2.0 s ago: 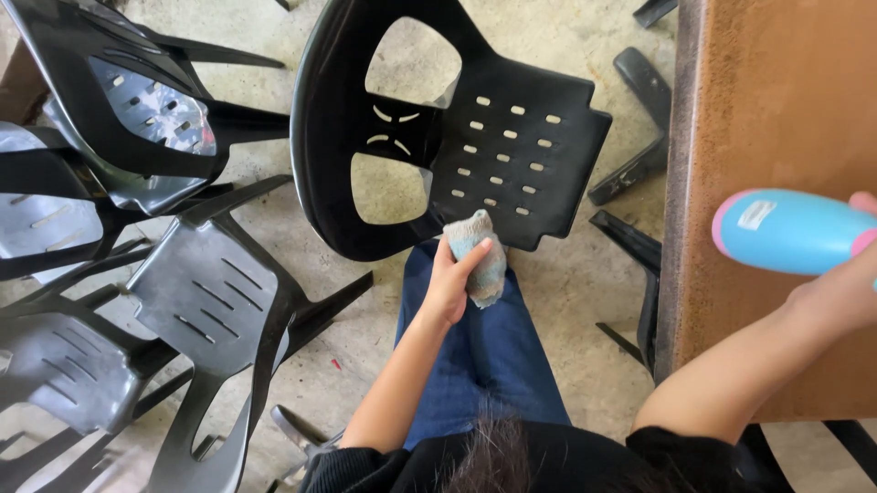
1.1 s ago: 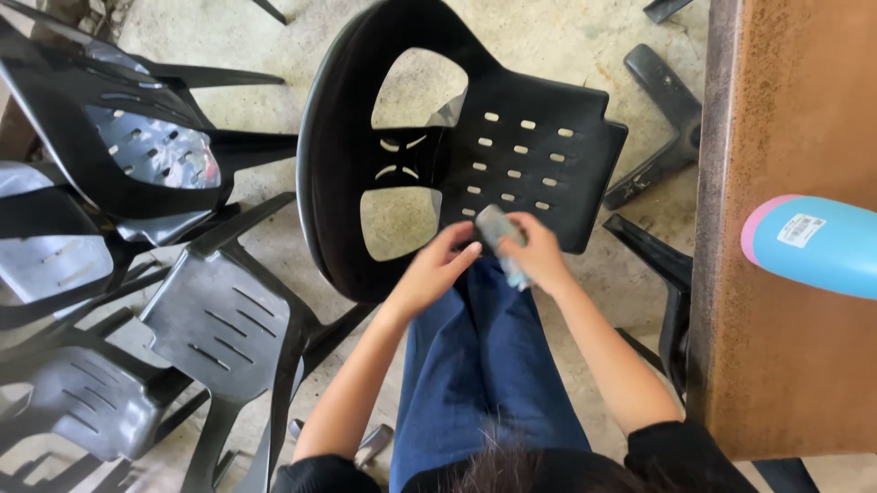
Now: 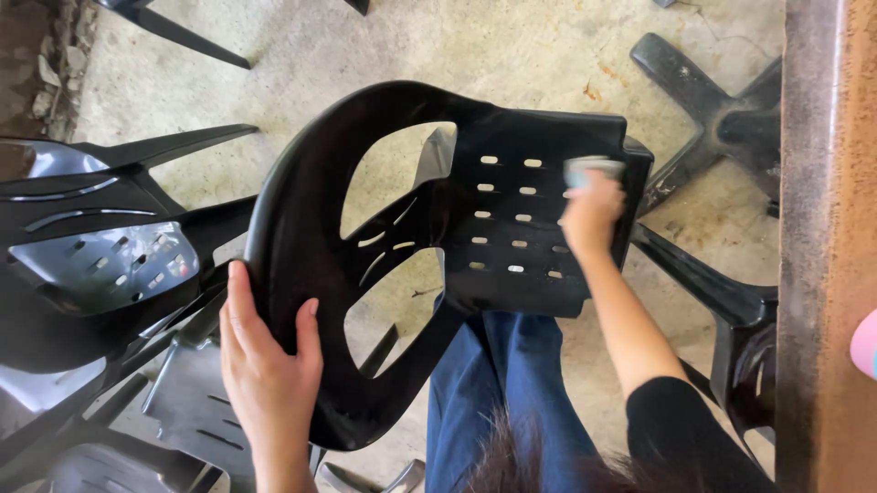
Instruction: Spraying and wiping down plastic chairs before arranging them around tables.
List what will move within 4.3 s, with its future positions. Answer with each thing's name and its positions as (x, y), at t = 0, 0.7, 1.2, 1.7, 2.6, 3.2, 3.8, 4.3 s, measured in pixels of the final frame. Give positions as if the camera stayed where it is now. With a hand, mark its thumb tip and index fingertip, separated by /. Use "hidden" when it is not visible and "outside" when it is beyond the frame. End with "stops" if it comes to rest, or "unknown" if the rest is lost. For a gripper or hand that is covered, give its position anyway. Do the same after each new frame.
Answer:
grey-blue cleaning cloth: (589, 173) (566, 129) (451, 186) (621, 247) (617, 259) (442, 307) (520, 304) (324, 407)
black perforated plastic chair: (449, 226) (460, 218) (458, 219) (466, 205) (445, 213) (448, 215) (456, 234) (456, 234)
left hand: (307, 305)/(231, 269) (328, 299)/(259, 264) (330, 291)/(264, 256) (330, 283)/(268, 245) (448, 322)/(443, 307) (448, 322)/(447, 314) (284, 467)/(235, 437) (280, 479)/(284, 406)
right hand: (574, 194)/(583, 172) (573, 159)/(561, 120) (461, 186)/(460, 174) (609, 256)/(636, 238) (603, 272)/(619, 246) (444, 310)/(438, 290) (522, 302)/(525, 285) (330, 411)/(323, 372)

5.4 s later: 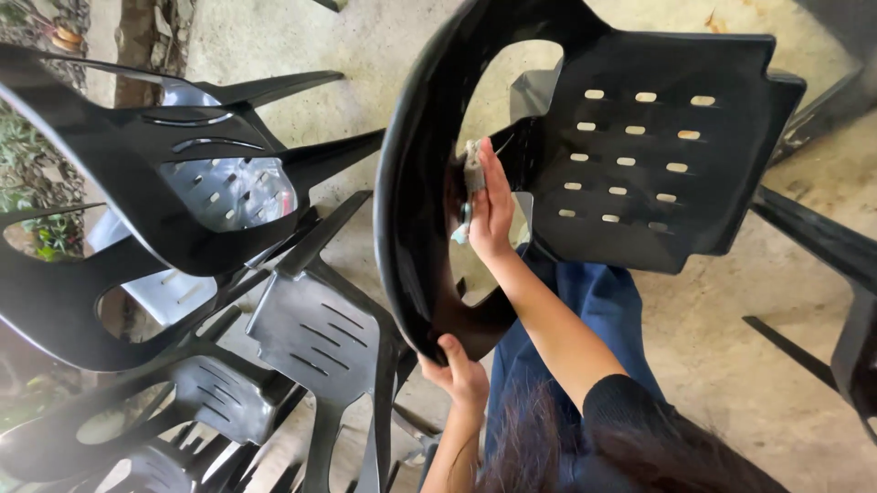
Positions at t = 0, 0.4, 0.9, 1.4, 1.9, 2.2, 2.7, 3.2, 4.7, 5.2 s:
grey-blue cleaning cloth: (471, 185) (532, 137) (478, 132) outside (638, 22) (708, 167) (724, 130) (668, 143) outside outside
black perforated plastic chair: (548, 164) (550, 163) (550, 155) (551, 158) (546, 147) (543, 152) (534, 149) (539, 153) (611, 203) (611, 203)
left hand: (446, 339)/(433, 315) (439, 349)/(421, 330) (449, 342)/(441, 336) (439, 348)/(417, 334) (442, 347)/(411, 328) (547, 302)/(539, 301) (588, 254)/(578, 207) (593, 257)/(585, 213) outside/(649, 478) outside
right hand: (476, 189)/(478, 153) (532, 161)/(540, 128) (490, 146)/(503, 111) (494, 51)/outside (622, 60)/(640, 20) (697, 179)/(707, 152) (719, 139)/(729, 106) (660, 161)/(640, 141) outside unknown

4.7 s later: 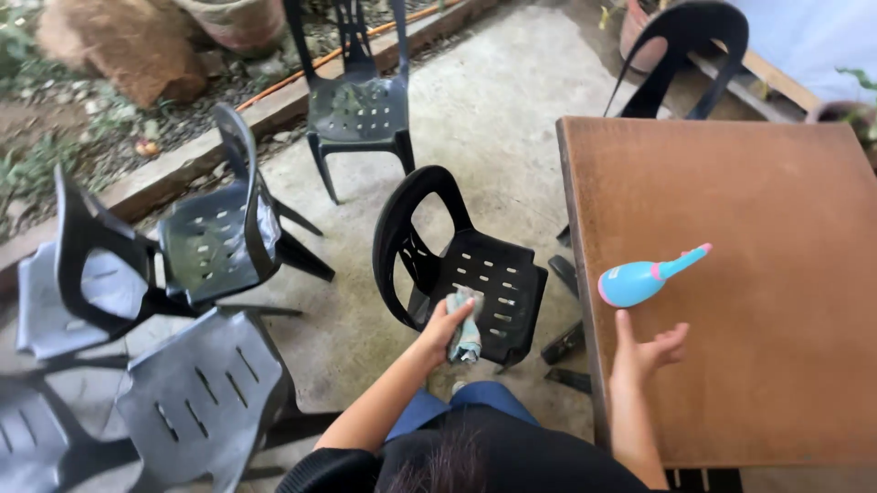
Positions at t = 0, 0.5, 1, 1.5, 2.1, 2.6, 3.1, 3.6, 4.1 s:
blue and pink spray bottle: (644, 279) (644, 279) (535, 354) outside (309, 437) (533, 344) (724, 396) (722, 406) (693, 407)
grey-blue cleaning cloth: (465, 325) (462, 476) outside outside outside (455, 312) (661, 350) (694, 346) (654, 354)
left hand: (468, 304)/(469, 306) (442, 386)/(455, 386) outside outside (235, 474)/(236, 470) (470, 307)/(460, 301) (644, 351)/(631, 339) (641, 352)/(641, 324) (331, 289)/(327, 284)
right hand: (619, 314)/(675, 322) (652, 254)/(724, 240) (505, 360)/(500, 335) outside (297, 404)/(289, 392) (540, 322)/(543, 310) (728, 382)/(755, 387) (692, 392)/(764, 418) (517, 335)/(509, 329)

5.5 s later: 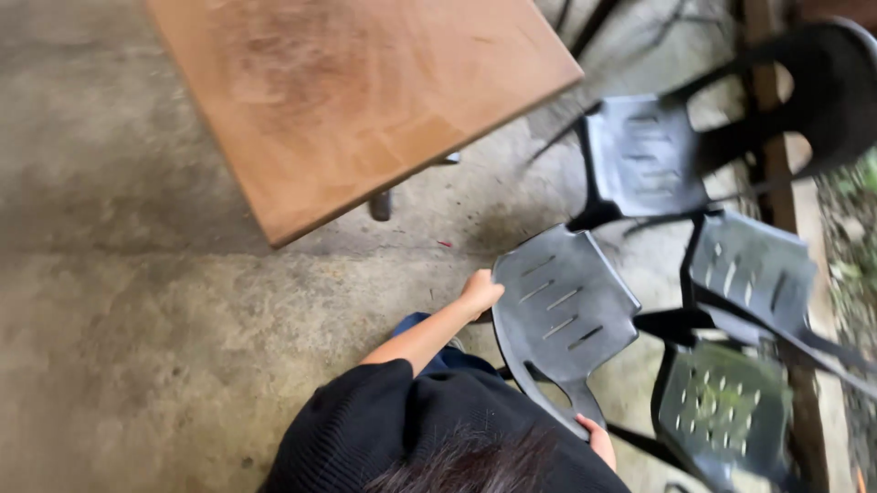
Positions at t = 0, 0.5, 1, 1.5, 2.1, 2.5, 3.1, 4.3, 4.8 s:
grey slotted plastic chair: (559, 318) (419, 281) (248, 369) (108, 319) (100, 177) (154, 144) (170, 156) (273, 179) (273, 179)
left hand: (495, 289)/(499, 286) (348, 354)/(350, 349) (213, 481)/(221, 484) (27, 424)/(43, 424) outside (22, 97)/(40, 97) (69, 107)/(83, 106) (71, 252)/(93, 246) (212, 417)/(227, 423)
right hand: (582, 413)/(574, 420) (511, 312)/(511, 307) (297, 339)/(304, 330) (159, 295)/(174, 282) (163, 192)/(166, 196) (153, 201)/(163, 210) (118, 218)/(135, 226) (2, 374)/(41, 361) (169, 470)/(192, 461)

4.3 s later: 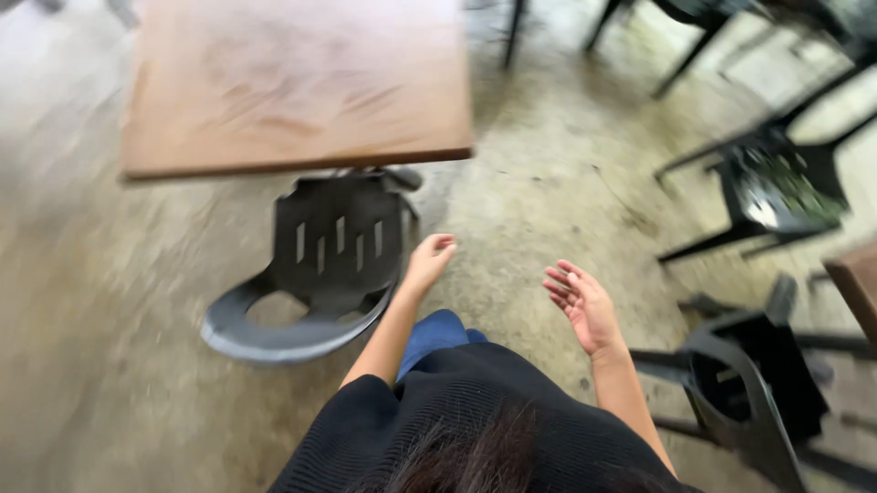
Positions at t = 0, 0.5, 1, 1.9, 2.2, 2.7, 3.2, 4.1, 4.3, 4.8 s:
dark perforated plastic chair: hidden outside outside outside outside outside outside outside outside (513, 30)
left hand: (451, 251)/(449, 240) (639, 190)/(641, 194) (672, 3)/(672, 8) outside outside outside outside (709, 17)/(691, 35) (659, 23)/(645, 40) (561, 46)/(558, 63)
right hand: (569, 276)/(560, 263) (666, 242)/(659, 235) (778, 73)/(769, 72) outside outside outside outside outside outside outside

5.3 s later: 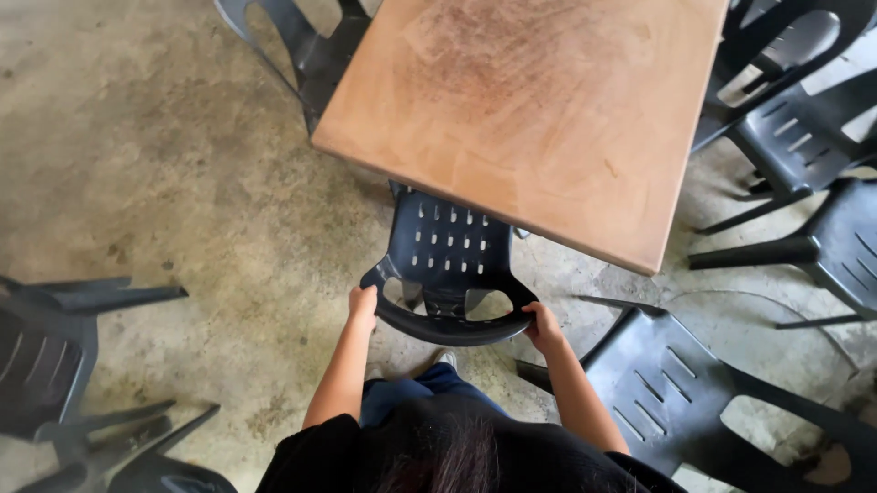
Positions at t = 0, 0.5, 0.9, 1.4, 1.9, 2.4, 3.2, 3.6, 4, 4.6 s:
dark perforated plastic chair: (447, 260) (449, 271) (477, 270) (477, 270) hidden hidden hidden hidden hidden hidden
left hand: (377, 284)/(372, 286) (369, 279)/(359, 278) (449, 267)/(452, 263) outside outside outside outside outside outside outside
right hand: (523, 304)/(527, 307) (515, 326)/(518, 321) (514, 488)/(516, 480) outside outside outside outside outside outside outside

